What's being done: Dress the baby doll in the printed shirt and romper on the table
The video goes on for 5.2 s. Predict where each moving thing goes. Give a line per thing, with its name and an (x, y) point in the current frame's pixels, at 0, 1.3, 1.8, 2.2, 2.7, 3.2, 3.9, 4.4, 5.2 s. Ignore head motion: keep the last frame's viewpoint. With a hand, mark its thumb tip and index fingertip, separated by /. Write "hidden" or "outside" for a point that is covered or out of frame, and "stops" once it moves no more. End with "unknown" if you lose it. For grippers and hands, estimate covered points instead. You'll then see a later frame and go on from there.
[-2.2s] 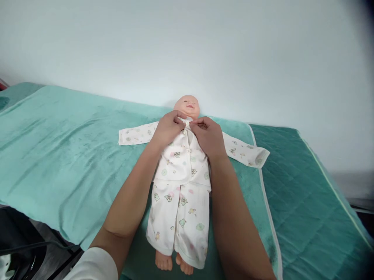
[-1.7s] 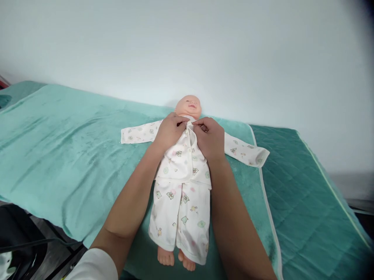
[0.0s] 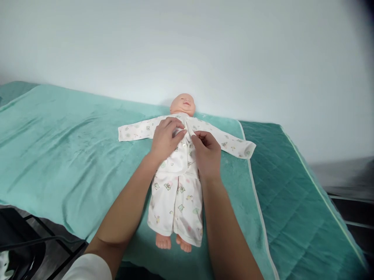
left hand: (184, 131)/(184, 130) (183, 130)/(185, 132) (183, 129)/(184, 134) (187, 131)/(186, 135) (181, 134)/(184, 134) (181, 130)/(191, 118) (181, 127)/(188, 118) (182, 128)/(190, 124) (182, 149)/(181, 150)
right hand: (194, 137)/(193, 136) (193, 133)/(190, 129) (186, 138)/(187, 132) (185, 138)/(187, 132) (185, 140)/(187, 130) (186, 139)/(187, 130) (183, 130)/(182, 119) (194, 128)/(190, 124) (188, 150)/(191, 154)

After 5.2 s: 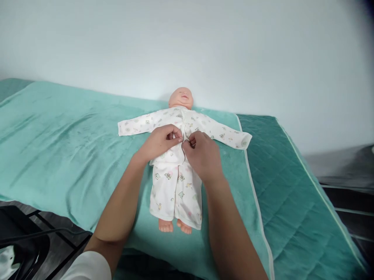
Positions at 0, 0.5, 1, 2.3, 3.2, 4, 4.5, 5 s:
left hand: (181, 139)/(180, 141) (187, 136)/(185, 138) (188, 134)/(185, 135) (187, 138)/(184, 134) (183, 137)/(179, 145) (182, 135)/(179, 141) (183, 152)/(183, 146) (184, 152)/(181, 149)
right hand: (187, 141)/(190, 145) (193, 138)/(195, 139) (187, 140)/(188, 137) (178, 147)/(182, 137) (198, 135)/(195, 135) (193, 137)/(189, 139) stops

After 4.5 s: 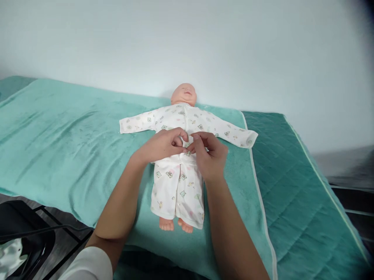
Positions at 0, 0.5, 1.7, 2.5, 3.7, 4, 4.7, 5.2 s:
left hand: (186, 150)/(186, 144) (186, 151)/(183, 147) (167, 123)/(164, 126) (154, 116)/(153, 119) (144, 128)/(149, 129) stops
right hand: (195, 136)/(191, 138) (196, 138)/(192, 139) (167, 160)/(167, 161) (166, 161)/(162, 169) (163, 161)/(162, 168) (164, 161)/(163, 167) (172, 155)/(169, 159) (214, 134)/(216, 127)

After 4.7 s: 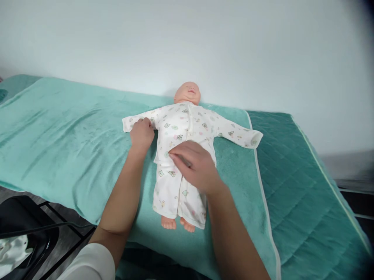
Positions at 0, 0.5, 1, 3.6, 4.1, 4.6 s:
white romper with teal print: (14, 250) (14, 250) (14, 250) hidden hidden (328, 214)
left hand: (147, 127)/(151, 127) (147, 127)/(151, 127) (146, 122)/(144, 116) unknown
right hand: (175, 154)/(171, 158) (218, 134)/(220, 127) (238, 139)/(243, 135) (213, 226)/(210, 215) outside/(153, 214) (299, 200)/(313, 177)

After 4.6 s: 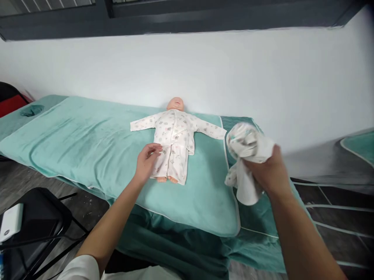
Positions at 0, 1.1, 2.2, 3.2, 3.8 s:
white printed baby shirt: (175, 128) (173, 111) (172, 110) (173, 113) (172, 109)
white romper with teal print: (247, 159) (232, 153) stops
left hand: (160, 151)/(161, 147) (174, 112)/(178, 111) (174, 119)/(178, 117) (173, 121)/(179, 118) (172, 123)/(175, 124)
right hand: (237, 157)/(243, 144) (179, 115)/(177, 113) (181, 117)/(179, 119) (179, 124)/(178, 115) (183, 121)/(181, 124)

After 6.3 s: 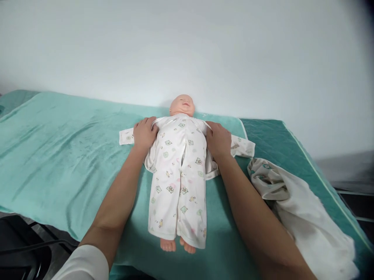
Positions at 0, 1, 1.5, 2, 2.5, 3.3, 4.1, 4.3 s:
baby doll: (180, 165) (179, 165) (189, 164) (187, 167) (183, 165) (175, 164) (166, 159) (160, 159)
white printed baby shirt: (207, 152) (151, 152) (157, 144) (155, 151) (213, 154) (212, 156) (208, 148) (203, 147)
left hand: (153, 125)/(156, 119) (144, 125)/(146, 129) (137, 129)/(139, 128) (147, 131)/(151, 123) (145, 134)/(148, 121) (217, 133)/(215, 134) (195, 127)/(200, 124) (186, 126)/(192, 120)
right hand: (209, 129)/(204, 123) (151, 133)/(151, 130) (166, 119)/(167, 117) (159, 123)/(158, 116) (217, 130)/(213, 125) (222, 130)/(218, 130) (228, 129)/(221, 130) (228, 128)/(224, 131)

